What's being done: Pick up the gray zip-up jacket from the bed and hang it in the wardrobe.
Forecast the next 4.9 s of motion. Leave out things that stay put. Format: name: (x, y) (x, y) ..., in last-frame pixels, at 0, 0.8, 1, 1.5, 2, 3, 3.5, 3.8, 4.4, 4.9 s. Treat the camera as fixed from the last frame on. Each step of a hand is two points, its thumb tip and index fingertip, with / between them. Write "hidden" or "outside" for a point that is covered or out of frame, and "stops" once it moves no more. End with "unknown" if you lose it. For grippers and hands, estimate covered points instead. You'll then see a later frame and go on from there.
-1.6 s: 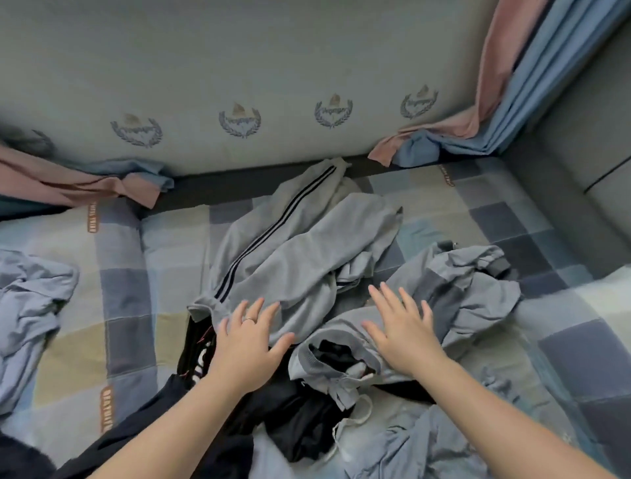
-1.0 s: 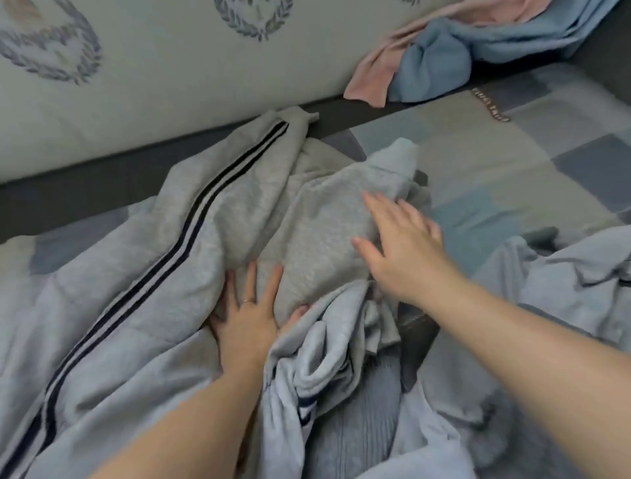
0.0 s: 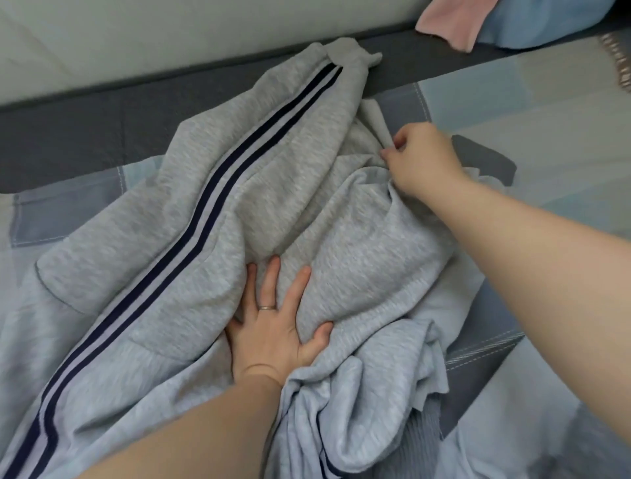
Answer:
gray zip-up jacket with navy stripes: (261, 252) (252, 317) (202, 467) hidden hidden hidden hidden hidden hidden hidden
left hand: (327, 319)/(303, 268) (330, 323)/(307, 271) (342, 471)/(323, 395) unknown
right hand: (385, 147)/(394, 157) (447, 278)/(448, 304) (489, 475)/outside unknown

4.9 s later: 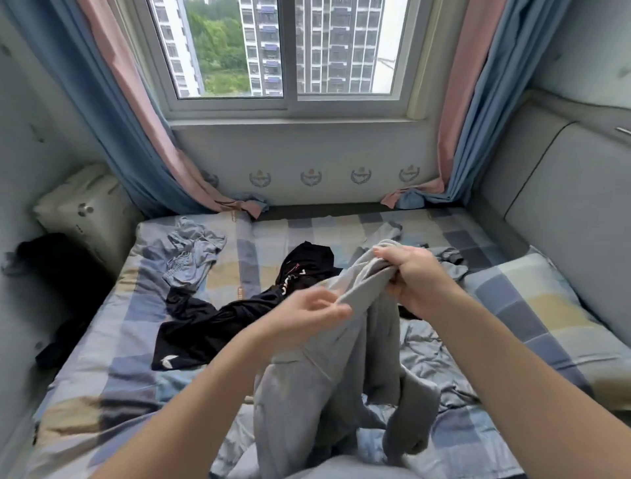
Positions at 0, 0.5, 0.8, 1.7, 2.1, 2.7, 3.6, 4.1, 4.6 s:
gray zip-up jacket with navy stripes: (335, 360) (394, 334) (390, 347) (394, 329) (418, 317) (390, 330) (365, 358) (423, 340) (390, 343)
left hand: (356, 312)/(347, 311) (369, 273)/(360, 288) (369, 255)/(377, 268) (359, 232)/(331, 218) (410, 330)/(378, 307) (355, 256)/(367, 269) (338, 275)/(332, 272) (400, 365)/(377, 341) (310, 304)/(323, 284)
right hand: (373, 251)/(373, 256) (440, 222)/(436, 217) (430, 260)/(423, 252) (415, 278)/(410, 287) (445, 241)/(431, 244) (435, 286)/(437, 270) (402, 314)/(412, 316) (433, 260)/(428, 259) (460, 305)/(457, 304)

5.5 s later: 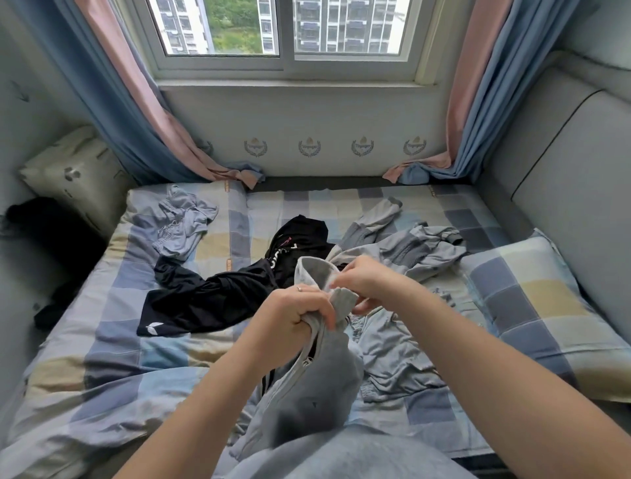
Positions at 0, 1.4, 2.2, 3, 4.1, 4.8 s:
gray zip-up jacket with navy stripes: (315, 365) (343, 355) (358, 342) (339, 351) (319, 347) outside
left hand: (305, 316)/(331, 326) (294, 261)/(305, 267) (321, 328)/(322, 331) (314, 299)/(315, 297) (307, 279)/(298, 277) (295, 399)/(284, 423)
right hand: (330, 283)/(337, 290) (403, 290)/(404, 295) (399, 268)/(368, 268) (401, 313)/(391, 313) (394, 359)/(389, 354) outside

